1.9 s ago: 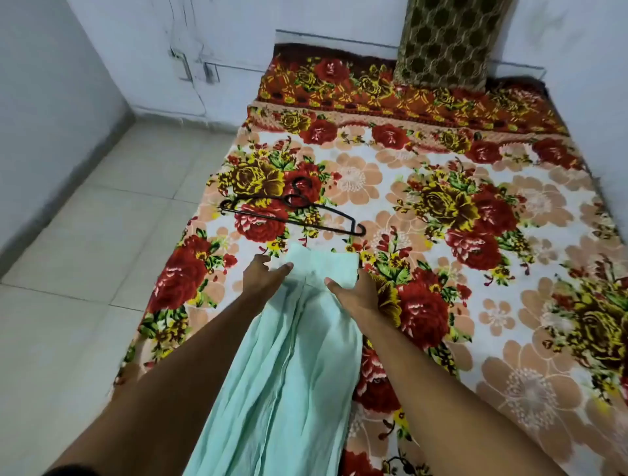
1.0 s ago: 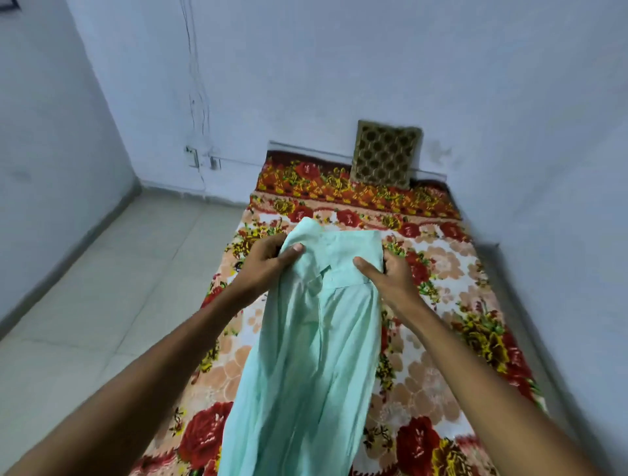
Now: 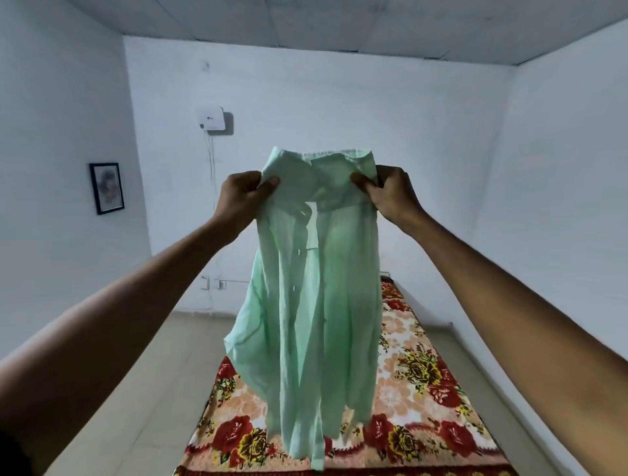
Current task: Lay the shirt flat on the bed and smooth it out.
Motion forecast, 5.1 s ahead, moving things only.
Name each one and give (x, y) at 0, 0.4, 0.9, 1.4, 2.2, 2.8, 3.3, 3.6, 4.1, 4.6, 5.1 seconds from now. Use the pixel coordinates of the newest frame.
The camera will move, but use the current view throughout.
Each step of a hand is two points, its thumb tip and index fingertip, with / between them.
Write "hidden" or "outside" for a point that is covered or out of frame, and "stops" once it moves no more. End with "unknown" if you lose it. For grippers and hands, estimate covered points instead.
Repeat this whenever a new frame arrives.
mint green button-up shirt: (312, 299) (286, 343) (267, 424) (271, 402) (293, 366) (285, 397) (280, 399) (276, 402) (276, 410) (270, 406) (269, 406)
left hand: (278, 179)/(250, 200) (252, 191)/(227, 211) (241, 279)/(237, 294) (251, 299)/(254, 302) (277, 315)/(276, 318) (276, 351)/(270, 354) (264, 363)/(259, 368) (243, 366)/(235, 372) (232, 378)/(226, 385) (222, 427)/(221, 427) (206, 445)/(199, 442)
right hand: (353, 175)/(361, 190) (343, 185)/(345, 201) (328, 268)/(330, 277) (310, 289)/(320, 303) (308, 311)/(313, 314) (287, 375)/(281, 367) (289, 378)/(281, 368) (287, 374)/(280, 364) (252, 395)/(251, 382) (222, 443)/(235, 443) (225, 449)/(227, 450)

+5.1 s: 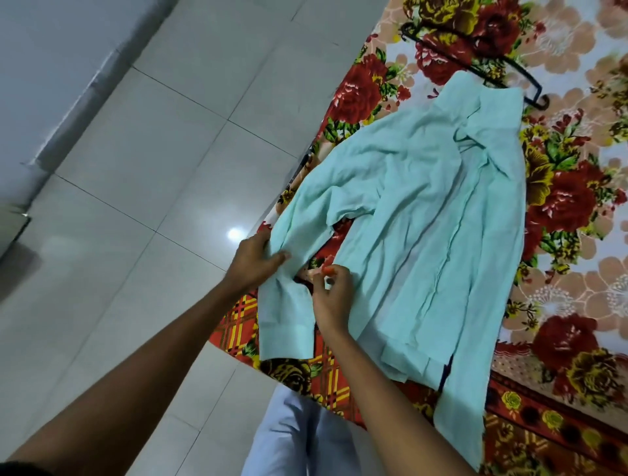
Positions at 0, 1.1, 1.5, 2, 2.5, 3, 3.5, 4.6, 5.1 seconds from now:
mint green button-up shirt: (412, 240) (418, 244) (421, 242) (420, 231) (417, 228) (428, 225) (429, 227) (457, 249) (454, 248)
left hand: (289, 253)/(280, 234) (279, 262)/(276, 257) (283, 272)/(264, 262) (395, 252)/(394, 221) (458, 245)/(458, 214) (460, 242)/(466, 216) (521, 365)/(505, 329) (543, 387)/(529, 392) (495, 338)/(494, 324)
right hand: (318, 271)/(321, 272) (279, 301)/(278, 292) (295, 298)/(294, 294) (410, 255)/(412, 245) (497, 250)/(511, 248) (556, 271)/(550, 268) (530, 351)/(526, 349) (541, 406)/(519, 390) (521, 373)/(531, 360)

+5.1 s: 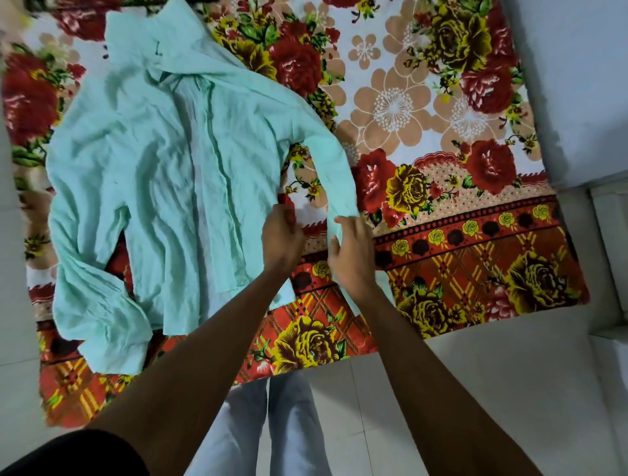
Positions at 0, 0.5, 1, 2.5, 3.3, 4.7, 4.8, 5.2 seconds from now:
mint green button-up shirt: (196, 182) (216, 179) (217, 178) (233, 179) stops
left hand: (299, 225)/(293, 215) (234, 259)/(224, 252) (219, 269)/(225, 272) (161, 286)/(164, 281) (159, 293)/(135, 292) (143, 295)/(139, 294) (131, 298)/(129, 297) (109, 310)/(97, 300)
right hand: (335, 237)/(338, 221) (287, 252)/(287, 252) (291, 255)/(293, 251) (190, 275)/(196, 268) (187, 294)/(203, 296) (197, 241)/(201, 229) (200, 243)/(207, 229) (212, 273)/(222, 280)

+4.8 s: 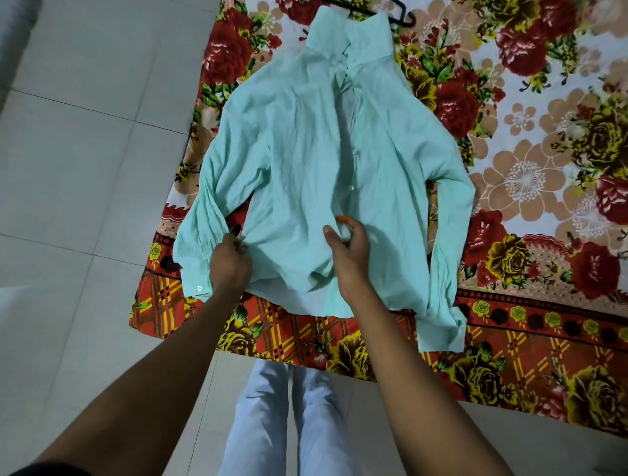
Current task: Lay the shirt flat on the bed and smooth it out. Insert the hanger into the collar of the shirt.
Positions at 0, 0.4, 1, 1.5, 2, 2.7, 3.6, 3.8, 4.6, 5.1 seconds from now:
mint green button-up shirt: (334, 177) (332, 177) (333, 182) (330, 183) (334, 207) (344, 207) (344, 207) (344, 207) (331, 191) (329, 178)
black plastic clothes hanger: (358, 6) (358, 6) (358, 6) (358, 6) (358, 6) outside outside outside (437, 49) (366, 58)
left hand: (239, 248)/(236, 246) (223, 252)/(217, 239) (220, 269)/(222, 264) (252, 266)/(256, 259) (306, 106)/(299, 96) (301, 82)/(293, 53) (302, 84)/(295, 55) (303, 79)/(295, 56) (333, 63)/(332, 70) (341, 22)/(342, 40)
right hand: (328, 230)/(337, 220) (327, 260)/(330, 269) (319, 289)/(325, 289) (326, 269)/(336, 279) (325, 117)/(328, 104) outside (329, 7)/outside (352, 15)/outside (418, 80)/(449, 20) (357, 86)/(371, 26)

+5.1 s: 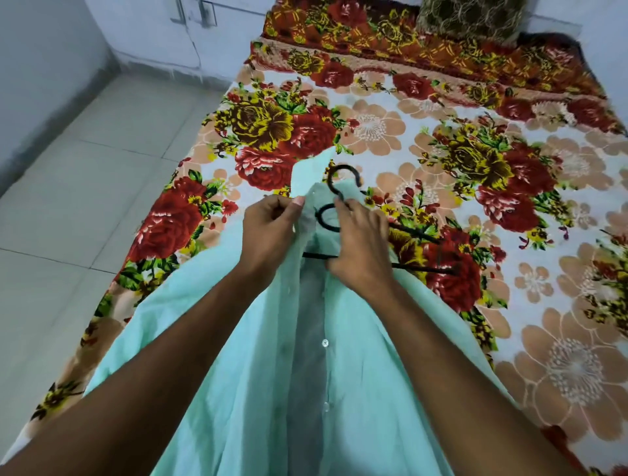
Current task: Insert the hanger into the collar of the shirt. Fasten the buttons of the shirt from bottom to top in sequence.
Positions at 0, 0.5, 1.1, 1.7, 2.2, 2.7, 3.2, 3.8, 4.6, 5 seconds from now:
mint green button-up shirt: (304, 348) (306, 345) (309, 347) (312, 344) (317, 346) (308, 355) (298, 383) (299, 351) (294, 344) (298, 346)
black plastic clothes hanger: (334, 236) (322, 235) (336, 221) (340, 232) (338, 247) (328, 224) stops
left hand: (299, 198)/(301, 217) (309, 257)/(309, 207) (323, 245)/(336, 201) (315, 253)/(335, 208) (309, 265)/(335, 221) (316, 259)/(318, 222) (281, 449)/(262, 427) outside outside outside
right hand: (328, 257)/(338, 197) (315, 254)/(324, 210) (316, 256)/(343, 257) (426, 228)/(425, 225) (443, 214)/(422, 224) (337, 271)/(338, 244) (339, 437)/(366, 403) outside outside outside

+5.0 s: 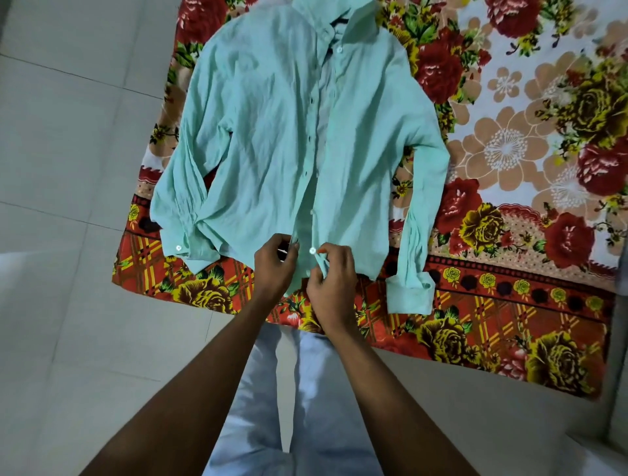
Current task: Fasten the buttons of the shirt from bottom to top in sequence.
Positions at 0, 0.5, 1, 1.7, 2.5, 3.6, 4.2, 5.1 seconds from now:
left hand: (295, 244)/(296, 246) (288, 255)/(289, 260) (292, 251)/(292, 254) (295, 257)/(300, 259) (288, 255)/(288, 257) (288, 223)/(291, 225) (291, 220)/(297, 224) (291, 216)/(291, 217)
right hand: (321, 269)/(319, 253) (304, 257)/(311, 247) (309, 255)/(310, 252) (307, 253)/(307, 248) (302, 258)/(306, 254) (306, 220)/(304, 223) stops

